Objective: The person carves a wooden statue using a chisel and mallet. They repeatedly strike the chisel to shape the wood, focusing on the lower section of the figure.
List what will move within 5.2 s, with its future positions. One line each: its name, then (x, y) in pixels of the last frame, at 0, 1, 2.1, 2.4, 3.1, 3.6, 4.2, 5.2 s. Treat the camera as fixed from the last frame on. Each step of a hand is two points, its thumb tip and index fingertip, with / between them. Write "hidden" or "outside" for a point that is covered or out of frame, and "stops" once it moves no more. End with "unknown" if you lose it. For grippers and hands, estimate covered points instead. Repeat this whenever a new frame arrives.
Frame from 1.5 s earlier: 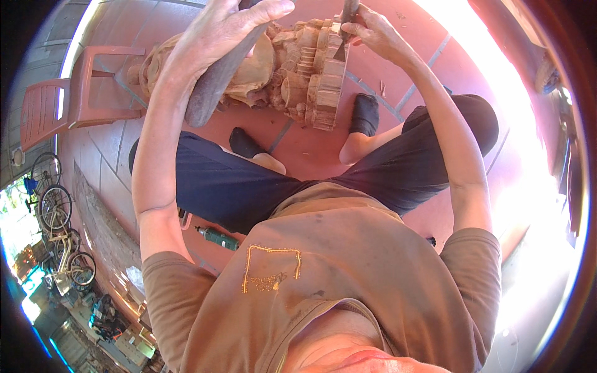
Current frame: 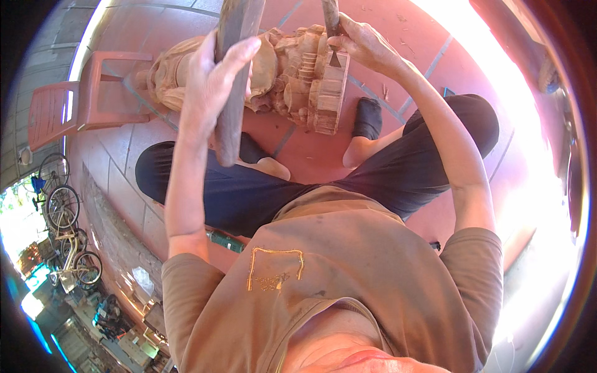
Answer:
wooden club mallet: (233, 79) (220, 116) (211, 120) (207, 117) (196, 102) (190, 104) (203, 101) (196, 103)
carving chisel: (332, 30) (364, 18) (360, 23) (362, 25) (375, 31) (365, 29) (362, 26) (368, 32)
carved wooden statue: (259, 75) (259, 75) (254, 76) (250, 77) (246, 64) (237, 68) (239, 60) (226, 60)
left hand: (257, 41)/(250, 45) (215, 103)/(216, 108) (213, 103)/(208, 114) (214, 102)/(208, 114) (205, 88)/(199, 99) (200, 89)/(194, 102) (207, 88)/(205, 99) (208, 91)/(199, 105)
right hand: (332, 38)/(333, 26) (358, 3)/(356, 10) (354, 14)/(353, 22) (356, 18)/(354, 28) (373, 26)/(365, 34) (367, 25)/(356, 34) (359, 17)/(355, 29) (366, 29)/(360, 38)

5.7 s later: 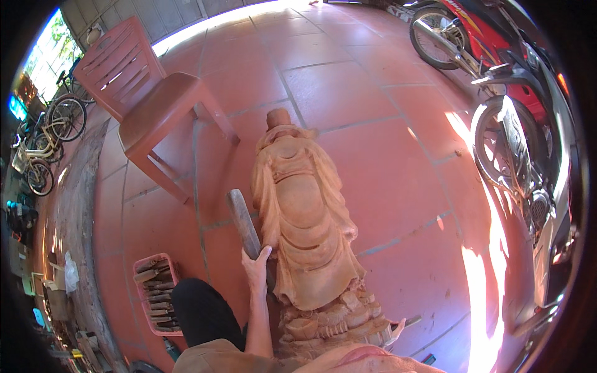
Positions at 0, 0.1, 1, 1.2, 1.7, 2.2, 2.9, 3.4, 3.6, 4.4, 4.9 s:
wooden club mallet: (250, 238) (250, 238) (298, 330) (295, 346) (312, 317) (312, 311) (297, 311) (299, 313) (301, 314) stops
carving chisel: (402, 325) (400, 323) (433, 312) (422, 308) (408, 302) stops
carved wooden statue: (312, 238) (312, 238) (301, 281) stops
left hand: (269, 246)/(254, 240) (270, 247)/(255, 240) (303, 321)/(316, 314) (314, 337)/(319, 335) (334, 311)/(332, 311) (328, 304)/(330, 306) (312, 304)/(313, 306) (316, 307)/(316, 309) (318, 308)/(318, 309) (321, 310)/(319, 311) (321, 312)/(319, 311)
right hand: (403, 316)/(395, 315) (401, 316)/(393, 313) (439, 303)/(435, 300) (428, 301)/(421, 299) (409, 298)/(398, 298) (409, 297)/(400, 296) (408, 296)/(398, 297) stops

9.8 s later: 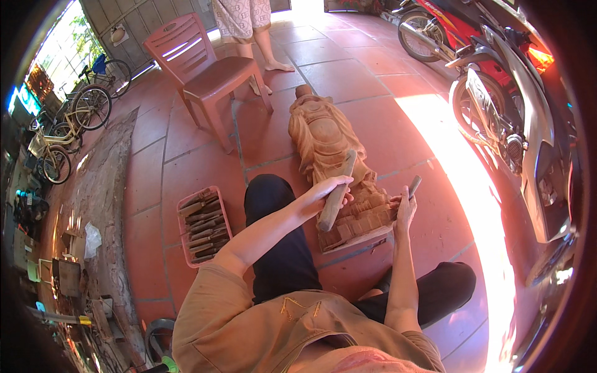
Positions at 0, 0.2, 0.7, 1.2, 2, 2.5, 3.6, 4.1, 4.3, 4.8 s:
wooden club mallet: (337, 191) (336, 191) (337, 188) (337, 188) (328, 180) (333, 183) (322, 194) (292, 213) (288, 219) (310, 254)
carving chisel: (409, 191) (409, 191) (410, 188) (410, 188) (434, 201) (409, 187) (401, 166) (400, 169) (411, 163) (412, 167)
left hand: (351, 178)/(347, 190) (351, 178)/(347, 189) (352, 175)/(348, 187) (351, 174)/(348, 186) (342, 166)/(339, 174) (348, 170)/(345, 179) (338, 169)/(338, 179) (306, 199)/(304, 202) (298, 204)/(300, 207) (321, 251)/(318, 250)
right hand: (407, 185)/(401, 193) (407, 186)/(401, 193) (407, 183)/(400, 189) (407, 182)/(400, 189) (443, 194)/(438, 193) (404, 184)/(406, 179) (397, 158)/(398, 155) (405, 149)/(405, 144) (409, 155)/(409, 144) (404, 169)/(402, 160)

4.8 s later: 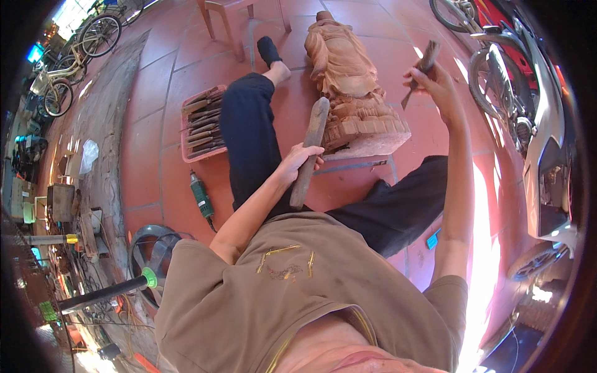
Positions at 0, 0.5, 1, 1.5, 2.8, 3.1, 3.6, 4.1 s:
wooden club mallet: (310, 152) (311, 152) (309, 147) (309, 145) (309, 112) (300, 97) (287, 93) (310, 105)
carving chisel: (421, 72) (399, 86) (372, 94) (356, 96) (351, 102) stops
left hand: (321, 150)/(318, 151) (319, 157)/(314, 156) (321, 155)/(313, 153) (321, 154)/(313, 152) (323, 137)/(314, 127) (317, 127)/(308, 113) (316, 126)/(306, 110) (327, 130)/(317, 118)
right hand: (412, 69)/(412, 66) (390, 90)/(387, 87) (369, 104)/(366, 92) (357, 111)/(349, 89) (356, 117)/(357, 108) stops

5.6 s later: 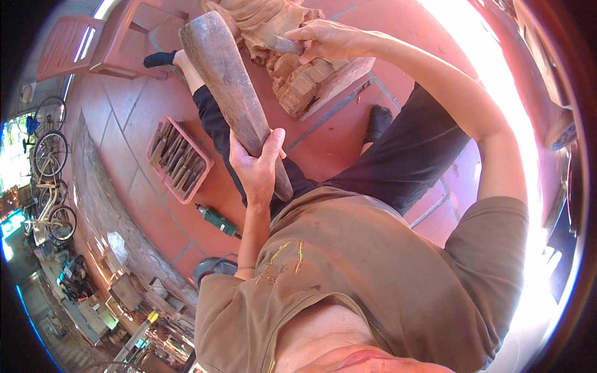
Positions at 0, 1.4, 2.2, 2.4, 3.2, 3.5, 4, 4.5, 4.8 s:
wooden club mallet: (240, 104) (237, 99) (260, 104) (248, 107) (237, 103) (240, 106) (231, 110) (251, 105) (265, 104)
carving chisel: (292, 47) (298, 44) (297, 43) (304, 30) (285, 55) (284, 60) (286, 55) (287, 55) (293, 53)
left hand: (275, 129)/(256, 113) (278, 128)/(258, 111) (289, 123)/(272, 116) (280, 123)/(265, 117) (279, 129)/(262, 120) (274, 127)/(257, 121) (265, 129)/(249, 118) (285, 133)/(265, 123) (291, 126)/(270, 121)
right hand: (303, 61)/(284, 51) (307, 60)/(291, 46) (313, 57)/(289, 41) (313, 47)/(293, 28) (296, 69)/(270, 54) (296, 74)/(274, 62) (301, 67)/(283, 52) (300, 73)/(276, 57) (301, 65)/(289, 56)

